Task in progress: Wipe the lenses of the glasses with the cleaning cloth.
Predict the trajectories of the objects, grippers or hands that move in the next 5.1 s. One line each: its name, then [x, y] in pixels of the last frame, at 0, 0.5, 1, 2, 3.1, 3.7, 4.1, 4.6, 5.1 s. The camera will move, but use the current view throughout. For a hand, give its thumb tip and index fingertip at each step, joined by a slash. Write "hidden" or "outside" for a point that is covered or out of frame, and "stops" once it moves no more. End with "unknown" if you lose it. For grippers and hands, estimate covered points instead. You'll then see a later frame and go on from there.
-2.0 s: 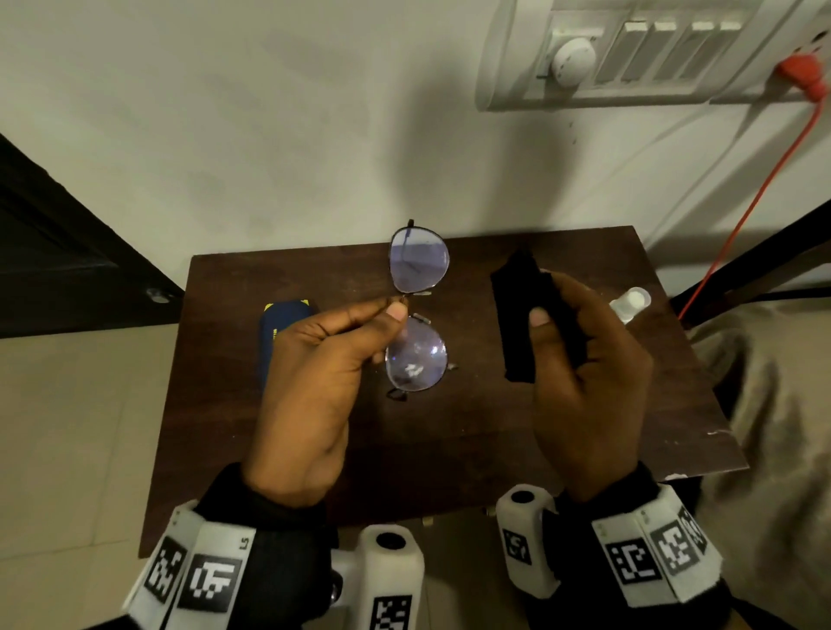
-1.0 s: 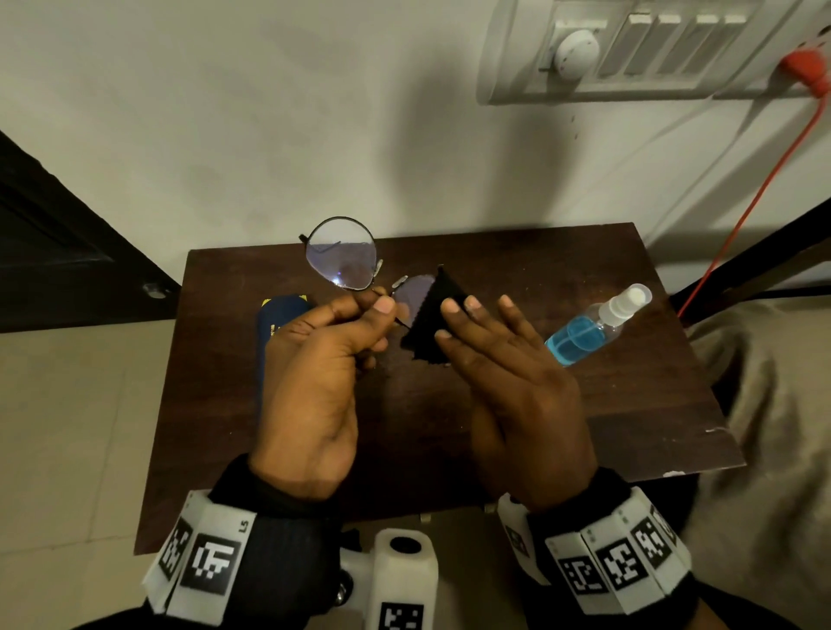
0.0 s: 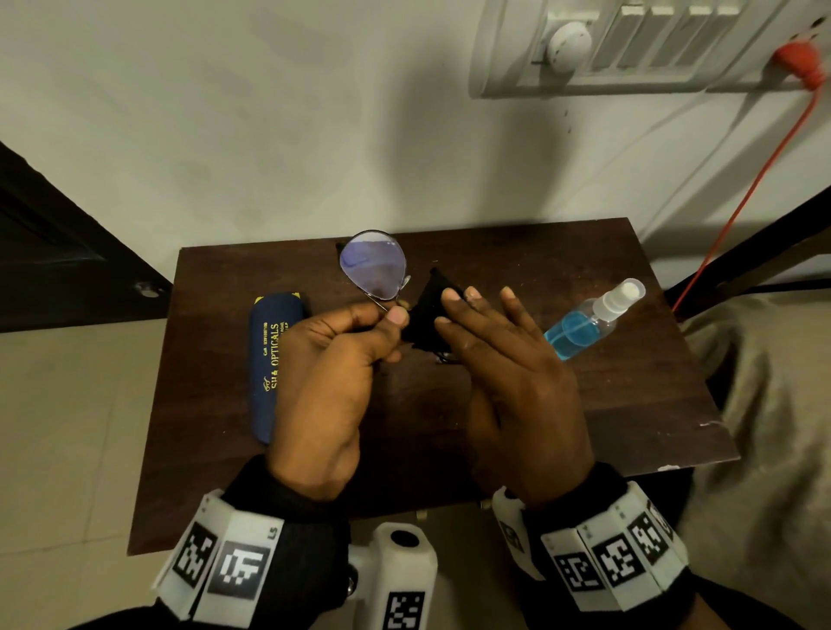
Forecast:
metal-framed eyeglasses: [399, 299] [396, 293] [375, 285] [395, 289] [381, 280] [375, 281] [385, 288] [427, 266] [419, 303]
black cleaning cloth: [432, 314] [433, 313] [414, 323] [426, 321] [434, 322] [427, 313] [458, 317] [499, 317] [461, 351]
left hand: [405, 315]/[420, 315] [395, 308]/[407, 302] [375, 299]/[381, 296] [401, 314]/[412, 317] [381, 296]/[390, 290] [374, 294]/[383, 292] [381, 298]/[392, 295] [410, 292]/[416, 273] [382, 305]/[396, 289]
right hand: [474, 358]/[441, 319] [474, 356]/[443, 315] [448, 374]/[419, 342] [452, 377]/[414, 342] [465, 368]/[434, 340] [465, 361]/[437, 319] [493, 345]/[467, 303] [523, 323]/[528, 265] [491, 343]/[467, 295]

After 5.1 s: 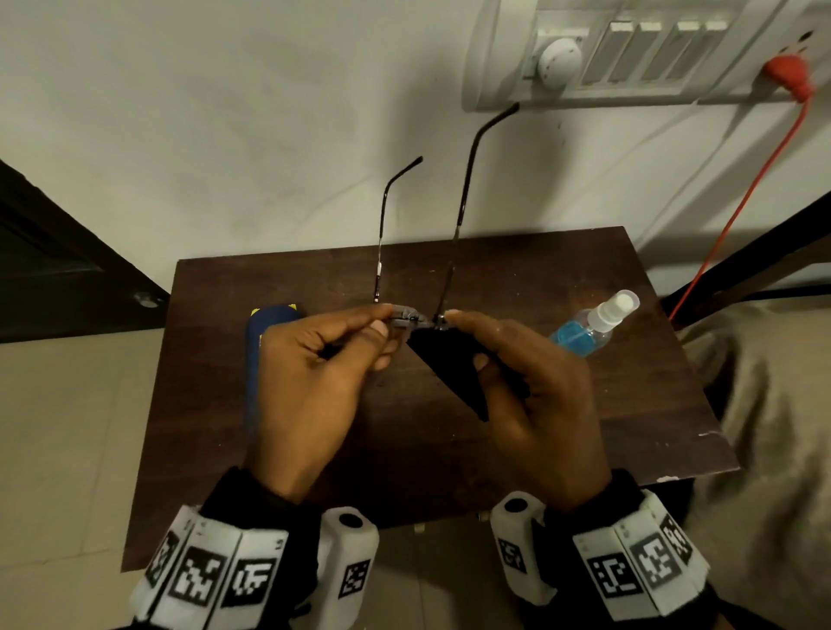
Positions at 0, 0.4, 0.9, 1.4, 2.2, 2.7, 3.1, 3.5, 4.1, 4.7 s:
metal-framed eyeglasses: [413, 316] [387, 334] [409, 365] [390, 335] [387, 332] [386, 331] [389, 331] [386, 329] [386, 329] [371, 326]
black cleaning cloth: [454, 364] [410, 409] [427, 344] [396, 364] [394, 373] [397, 369] [381, 381] [378, 382] [399, 370] [403, 369]
left hand: [376, 319]/[390, 302] [369, 325]/[365, 299] [388, 358]/[397, 337] [370, 328]/[373, 310] [374, 328]/[376, 311] [375, 329]/[377, 310] [375, 331]/[377, 311] [372, 328]/[373, 310] [369, 325]/[371, 309] [357, 323]/[360, 309]
right hand: [485, 356]/[460, 309] [436, 421]/[393, 388] [441, 389]/[425, 361] [419, 419]/[400, 385] [426, 402]/[399, 351] [436, 402]/[411, 333] [421, 415]/[390, 350] [428, 414]/[394, 344] [441, 403]/[413, 327] [443, 398]/[414, 325]

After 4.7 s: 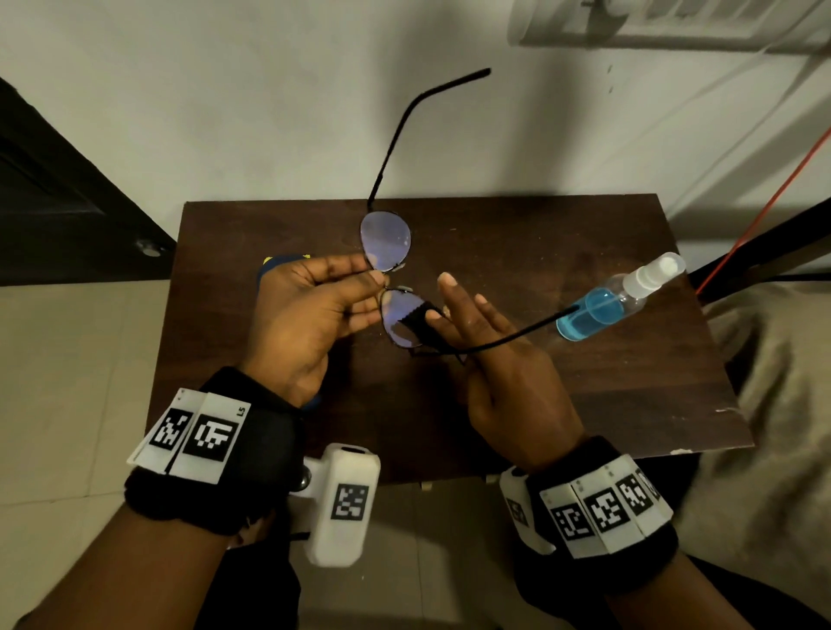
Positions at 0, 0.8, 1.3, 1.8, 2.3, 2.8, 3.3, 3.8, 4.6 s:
metal-framed eyeglasses: [393, 279] [443, 335] [444, 343] [449, 349] [435, 333] [437, 340] [442, 344] [450, 355] [440, 343]
black cleaning cloth: [426, 325] [449, 301] [451, 297] [451, 298] [454, 311] [461, 301] [465, 302] [458, 298] [446, 311]
left hand: [378, 275]/[382, 260] [431, 325]/[441, 312] [432, 333]/[444, 317] [445, 345]/[455, 329] [424, 323]/[432, 306] [431, 332]/[438, 314] [435, 337]/[442, 320] [443, 351]/[451, 334] [429, 334]/[440, 315]
right hand: [465, 357]/[443, 278] [470, 336]/[479, 258] [477, 339]/[469, 268] [476, 336]/[470, 268] [483, 343]/[467, 272] [475, 332]/[477, 270] [482, 332]/[472, 271] [465, 345]/[468, 275] [468, 341]/[455, 285]

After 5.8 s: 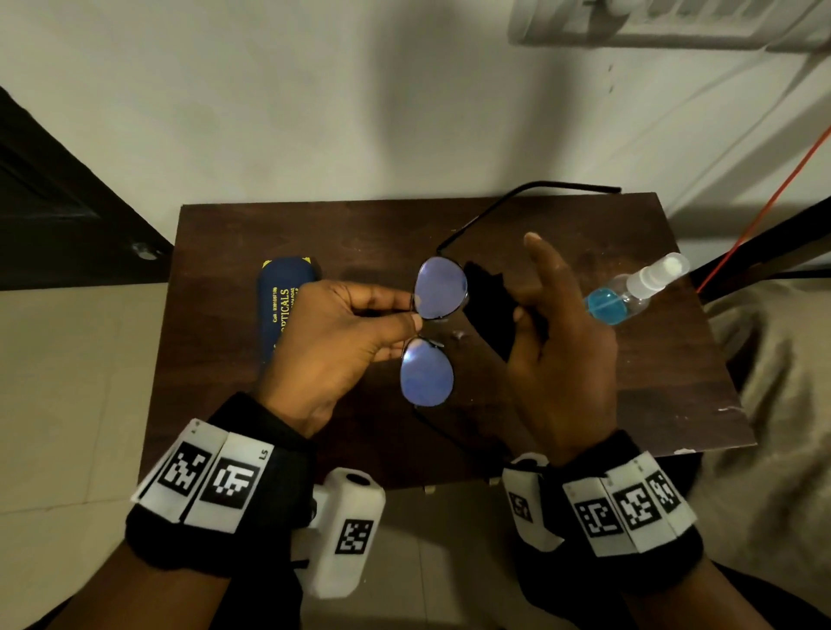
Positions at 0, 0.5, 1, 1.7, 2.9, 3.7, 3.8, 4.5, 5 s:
metal-framed eyeglasses: [432, 330] [442, 329] [443, 334] [397, 309] [429, 338] stops
black cleaning cloth: [493, 309] [454, 307] [466, 312] [508, 356] [528, 400] [497, 379] [494, 368] [624, 381] [629, 376]
left hand: [418, 318]/[425, 299] [426, 319]/[432, 301] [430, 322]/[437, 305] [381, 301]/[381, 279] [430, 339]/[423, 353] [495, 364]/[506, 346] [496, 360]/[509, 340] [639, 392]/[614, 331] [625, 403]/[620, 368]
right hand: [514, 307]/[537, 234] [461, 333]/[483, 254] [490, 320]/[510, 244] [525, 335]/[507, 327] [538, 374]/[511, 333] [522, 366]/[518, 313] [536, 399]/[529, 345] [696, 389]/[718, 367] [708, 363]/[712, 348]

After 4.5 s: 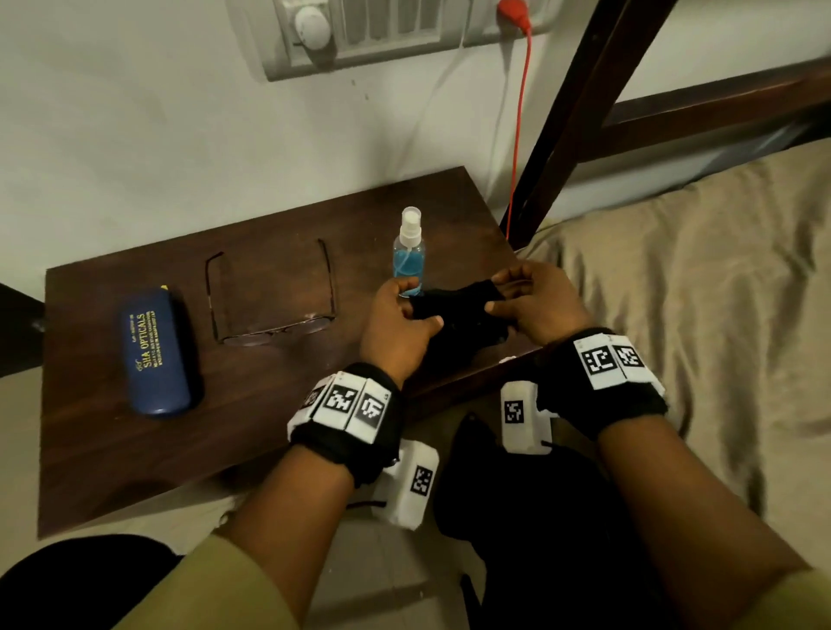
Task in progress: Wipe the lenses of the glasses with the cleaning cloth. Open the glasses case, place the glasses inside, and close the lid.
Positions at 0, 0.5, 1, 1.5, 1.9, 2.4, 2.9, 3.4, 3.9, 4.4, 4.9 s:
black cleaning cloth: [460, 320] [466, 315] [486, 302] stops
navy blue glasses case: [156, 352] [156, 352] [156, 352] [165, 348] [159, 338] [129, 359] [116, 398] [131, 406] [125, 397] [102, 401] [103, 388]
left hand: [437, 319]/[415, 279] [433, 331]/[429, 307] [316, 362]/[313, 337] [153, 419]/[126, 397] [143, 406]/[136, 390] [127, 416]/[138, 408] [105, 428]/[38, 413] [131, 431]/[108, 413] [125, 428]/[73, 389] [112, 425]/[52, 380] [113, 436]/outside
right hand: [487, 307]/[493, 285] [496, 285]/[498, 273] [358, 322]/[363, 331] [158, 386]/[166, 379] [95, 374]/[133, 347] [122, 389]/[121, 345] [118, 411]/[105, 385] [133, 411]/[106, 384] [142, 407]/[123, 379] [125, 399]/[134, 378] [104, 338]/[106, 336]

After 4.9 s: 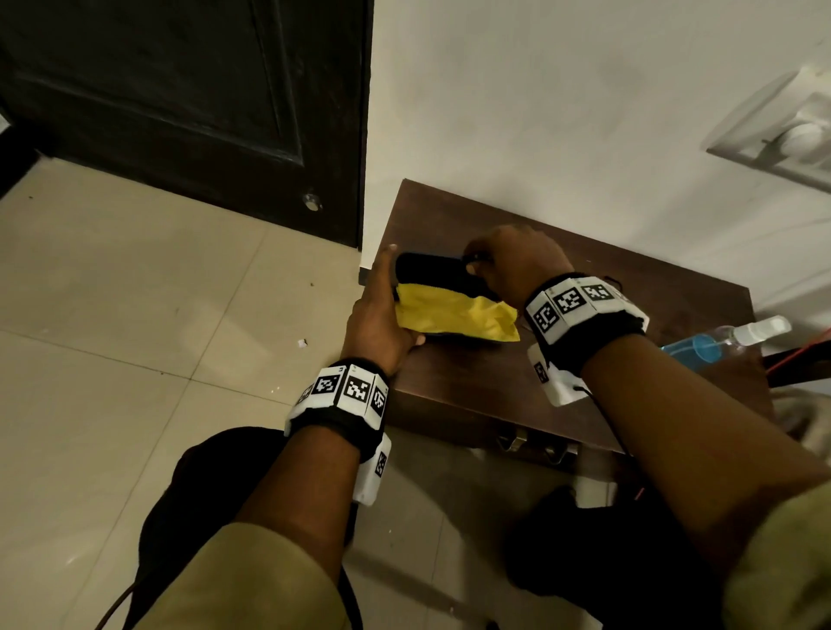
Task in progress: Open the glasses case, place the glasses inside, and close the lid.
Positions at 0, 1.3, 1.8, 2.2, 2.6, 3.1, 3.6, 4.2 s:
metal-framed eyeglasses: [573, 330] [573, 330] [587, 330] [624, 290] [632, 288] [623, 301] [603, 296] [531, 276]
navy blue glasses case: [451, 299] [471, 285] stops
left hand: [421, 334]/[391, 245] [525, 317]/[518, 300] [539, 285]/[535, 276] [560, 261]/[572, 277] [562, 248]/[576, 267] [556, 261]/[561, 269] [530, 268]/[537, 261] [465, 256]/[468, 260]
right hand: [471, 264]/[463, 261] [628, 336]/[625, 340] [631, 323]/[629, 327] [668, 303]/[672, 292] [678, 296]/[668, 294] [660, 302]/[648, 301] [652, 299]/[651, 285] [579, 268]/[574, 264]

